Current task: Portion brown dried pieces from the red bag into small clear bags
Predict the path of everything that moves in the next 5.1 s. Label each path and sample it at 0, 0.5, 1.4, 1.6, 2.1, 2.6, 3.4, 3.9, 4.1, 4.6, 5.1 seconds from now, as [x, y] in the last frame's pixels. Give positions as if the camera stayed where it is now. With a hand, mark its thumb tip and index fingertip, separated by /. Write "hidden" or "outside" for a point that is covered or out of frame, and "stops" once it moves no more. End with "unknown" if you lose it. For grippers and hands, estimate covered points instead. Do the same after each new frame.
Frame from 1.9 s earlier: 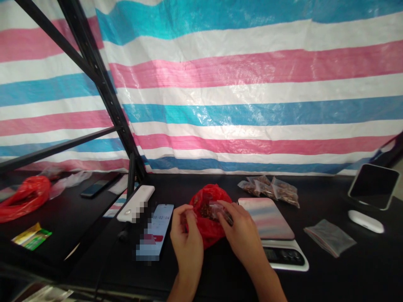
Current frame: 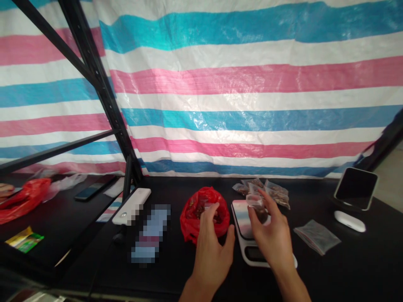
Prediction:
small clear zip bag: [258, 207] [259, 218] [259, 218] [260, 214] [231, 214] [218, 217] [250, 207] [254, 217] stops
left hand: [226, 225]/[218, 205] [211, 222]/[210, 209] [203, 222]/[207, 214] [203, 223]/[208, 215] [204, 220]/[204, 204] [205, 215]/[208, 207] [190, 210]/[185, 198] [187, 207]/[191, 200] [187, 211]/[195, 205] [191, 219]/[197, 212] [187, 218]/[194, 214]
right hand: [248, 207]/[255, 190] [282, 208]/[280, 200] [285, 210]/[281, 205] [259, 208]/[261, 202] [230, 214]/[226, 204] [221, 220]/[217, 199] [250, 211]/[250, 203] [262, 214]/[259, 203] [268, 214]/[264, 204] [270, 211]/[268, 203] [256, 214]/[256, 204]

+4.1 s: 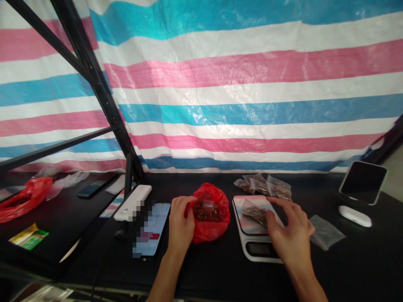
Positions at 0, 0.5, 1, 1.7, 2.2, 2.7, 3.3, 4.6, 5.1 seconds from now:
small clear zip bag: [256, 213] [256, 213] [256, 211] [223, 213] [229, 211] [259, 215] [259, 215] [225, 213] [227, 212]
left hand: [188, 207]/[196, 202] [191, 215]/[197, 208] [187, 214]/[194, 210] [187, 214]/[192, 210] [184, 214]/[190, 210] [186, 214]/[191, 209] [192, 216]/[198, 211] [218, 221]/[217, 208] [227, 213]/[229, 208]
right hand: [270, 210]/[267, 199] [273, 207]/[270, 199] [258, 209]/[258, 200] [223, 214]/[217, 199] [230, 210]/[232, 194] [278, 204]/[277, 197] [302, 208]/[296, 204] [225, 219]/[224, 213] [238, 209]/[236, 209]

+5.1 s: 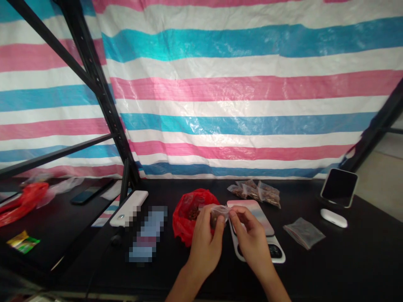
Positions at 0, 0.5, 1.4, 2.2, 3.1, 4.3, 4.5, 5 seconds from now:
small clear zip bag: [221, 216] [228, 223] [231, 226] [235, 227] [290, 206] [268, 194] stops
small clear zip bag: [304, 232] [304, 232] [304, 232] [304, 232] [304, 232] [248, 216] [213, 224] [181, 214]
left hand: [220, 216]/[223, 211] [222, 212]/[226, 214] [224, 216]/[227, 219] [226, 218]/[230, 222] [217, 225]/[222, 227] [236, 241]/[224, 211] [217, 228]/[212, 207] [186, 209]/[183, 203]
right hand: [230, 211]/[228, 212] [234, 213]/[232, 217] [234, 217]/[233, 221] [241, 221]/[241, 227] [304, 202]/[303, 204] [246, 215]/[241, 208] [216, 220]/[209, 212] [205, 198]/[203, 200]

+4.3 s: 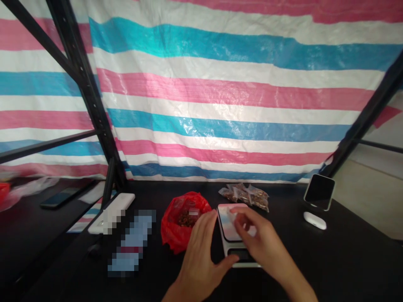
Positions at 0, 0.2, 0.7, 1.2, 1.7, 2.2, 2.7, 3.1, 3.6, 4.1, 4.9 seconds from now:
red plastic bag of dried pieces: [184, 221] [184, 221] [184, 221] [188, 220] [185, 219] [188, 212] [186, 209] stops
small clear zip bag: [239, 221] [204, 230] [171, 220] [178, 229] [168, 220] [170, 214] [178, 217] [183, 217] [174, 217] [176, 224] [171, 222]
small clear scoop cup: [194, 212] [194, 212] [194, 212] [199, 213] [194, 218] [194, 217] [198, 202] [186, 209] [199, 199] [200, 202] [199, 209]
left hand: [226, 247]/[216, 216] [207, 234]/[203, 212] [176, 214]/[173, 208] [179, 229]/[175, 223] [180, 221]/[173, 212] [182, 210]/[175, 207] [181, 210]/[181, 209] [187, 214]/[186, 208] [182, 209]/[178, 209] [180, 223]/[179, 220] [176, 221]/[172, 218]
right hand: [237, 220]/[232, 212] [207, 226]/[200, 217] [196, 203]/[194, 204] [206, 218]/[196, 211] [201, 224]/[188, 219] [198, 223]/[189, 219] [200, 210]/[193, 201] [196, 213]/[179, 207] [203, 203]/[198, 194] [201, 204]/[200, 196] [207, 215]/[196, 205]

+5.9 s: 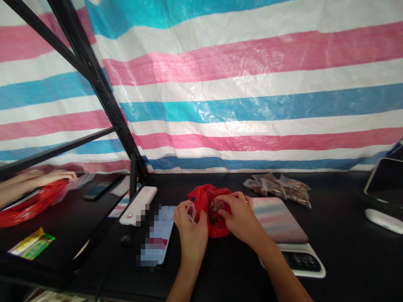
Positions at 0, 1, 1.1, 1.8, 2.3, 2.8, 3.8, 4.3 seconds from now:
small clear zip bag: [191, 213] [198, 213] [192, 215] [192, 214] [189, 212] [189, 214] [192, 213] [199, 216]
small clear scoop cup: [217, 206] [211, 196] [218, 195] [214, 203] [217, 210] [220, 211] [218, 200] [201, 209]
left hand: [199, 210]/[196, 206] [202, 207]/[199, 207] [198, 206]/[193, 208] [201, 214]/[195, 208] [202, 212]/[195, 207] [198, 213]/[192, 209] [201, 209]/[197, 205] [207, 212]/[204, 206]
right hand: [224, 210]/[214, 201] [220, 199]/[206, 191] [226, 199]/[212, 189] [224, 209]/[212, 202] [223, 217]/[212, 210] [224, 215]/[216, 206] [221, 205]/[215, 196] [210, 216]/[192, 204]

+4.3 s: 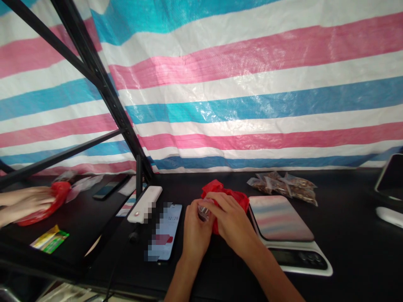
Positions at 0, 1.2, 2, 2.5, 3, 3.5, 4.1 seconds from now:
red plastic bag of dried pieces: [220, 205] [216, 209] [215, 205] [215, 205] [215, 205] [216, 213] [215, 215]
small clear zip bag: [203, 214] hidden [201, 216] [202, 217] [195, 216] [197, 219] [199, 222]
small clear scoop cup: [205, 207] [222, 211] [211, 204] [206, 206] [223, 199] [220, 208] [223, 212]
right hand: [214, 214]/[196, 202] [228, 217]/[217, 210] [219, 208]/[207, 200] [218, 206]/[203, 197] [234, 204]/[219, 194] [232, 215]/[216, 210] [233, 221]/[219, 213]

